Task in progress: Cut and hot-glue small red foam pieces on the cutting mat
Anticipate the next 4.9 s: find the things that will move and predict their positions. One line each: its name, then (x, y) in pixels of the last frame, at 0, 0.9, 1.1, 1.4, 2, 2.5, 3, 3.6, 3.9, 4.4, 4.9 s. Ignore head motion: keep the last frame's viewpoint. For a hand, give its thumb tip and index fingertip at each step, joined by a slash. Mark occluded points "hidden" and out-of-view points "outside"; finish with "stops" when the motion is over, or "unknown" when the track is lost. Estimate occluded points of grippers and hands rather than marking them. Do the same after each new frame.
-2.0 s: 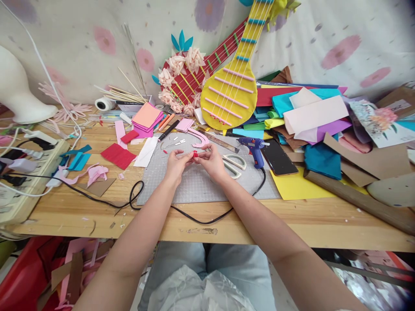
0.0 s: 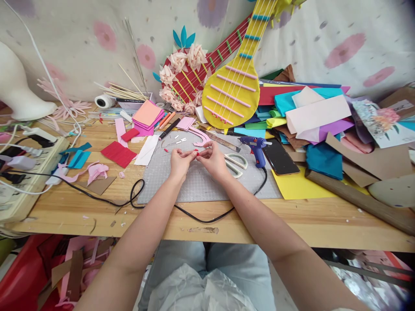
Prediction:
small red foam piece: (196, 155) (191, 155) (188, 154) (188, 153) (190, 156) stops
blue hot glue gun: (256, 146) (256, 146) (256, 146) (256, 146) (248, 138) (217, 157) (215, 156) (215, 156) (215, 157) (214, 158) (217, 154)
left hand: (197, 152)/(181, 151) (191, 150)/(174, 151) (186, 150)/(170, 151) (186, 149)/(171, 150) (189, 152)/(174, 152) stops
right hand: (197, 157)/(204, 148) (195, 159)/(203, 149) (214, 164)/(219, 161) (260, 161)/(267, 165) (239, 145)/(237, 150) (213, 163)/(212, 158) (211, 162)/(212, 159) (211, 162)/(212, 159) (211, 163)/(211, 159) (211, 165)/(212, 162) (213, 161)/(213, 158)

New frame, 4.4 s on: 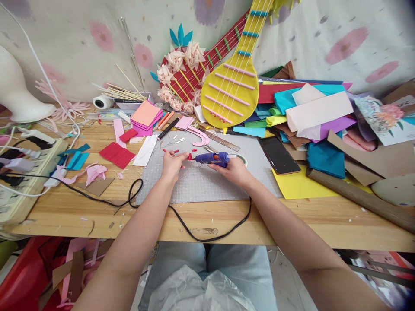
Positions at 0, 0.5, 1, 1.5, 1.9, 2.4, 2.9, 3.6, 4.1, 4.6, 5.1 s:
blue hot glue gun: (213, 158) (216, 154) (214, 157) (241, 141) (251, 140) (252, 144) stops
right hand: (209, 165)/(211, 162) (211, 161)/(212, 158) (210, 163)/(212, 161) (234, 148)/(235, 153) (243, 144)/(249, 149) (209, 151)/(216, 140) (187, 159)/(195, 150) (191, 158)/(194, 152) (189, 158)/(195, 148) (192, 158)/(200, 152) (191, 160)/(197, 153)

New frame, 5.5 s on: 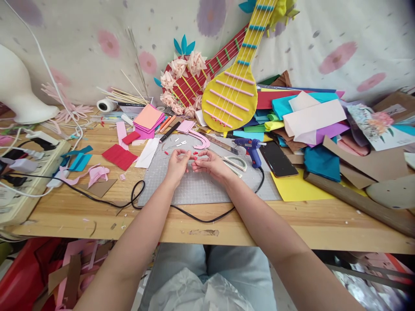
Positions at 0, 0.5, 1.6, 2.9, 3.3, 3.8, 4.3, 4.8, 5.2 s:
small red foam piece: (193, 159) (193, 161) (195, 161) (195, 164) (195, 164) (189, 158) (181, 155) (175, 153) (176, 154)
white-handled scissors: (228, 162) (228, 162) (228, 162) (228, 162) (228, 162) (228, 162) (223, 161) (226, 152) (203, 159)
left hand: (193, 151)/(186, 152) (196, 155)/(187, 153) (195, 163)/(195, 154) (194, 164)/(192, 154) (194, 158)/(191, 158) (190, 153)/(187, 158) (179, 154)/(179, 153) (173, 149)/(175, 152) (175, 153)/(175, 152)
right hand: (195, 162)/(201, 155) (194, 165)/(199, 158) (195, 164)/(202, 159) (197, 168)/(199, 164) (197, 170)/(200, 162) (219, 151)/(223, 157) (226, 167)/(229, 162) (225, 158)/(232, 154) (201, 166)/(209, 165)

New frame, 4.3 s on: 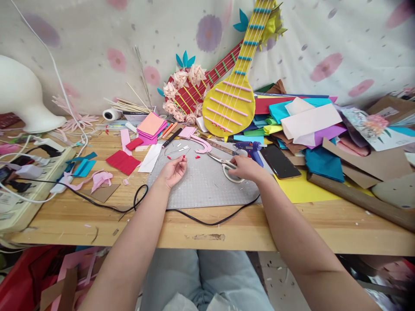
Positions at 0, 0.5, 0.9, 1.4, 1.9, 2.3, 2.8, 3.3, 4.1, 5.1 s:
white-handled scissors: (226, 164) (228, 155) (206, 162) (205, 167) (205, 167) (207, 167) stops
right hand: (229, 170)/(231, 165) (227, 160)/(234, 157) (203, 169)/(211, 168) (203, 174)/(212, 173) (204, 174)/(213, 174) stops

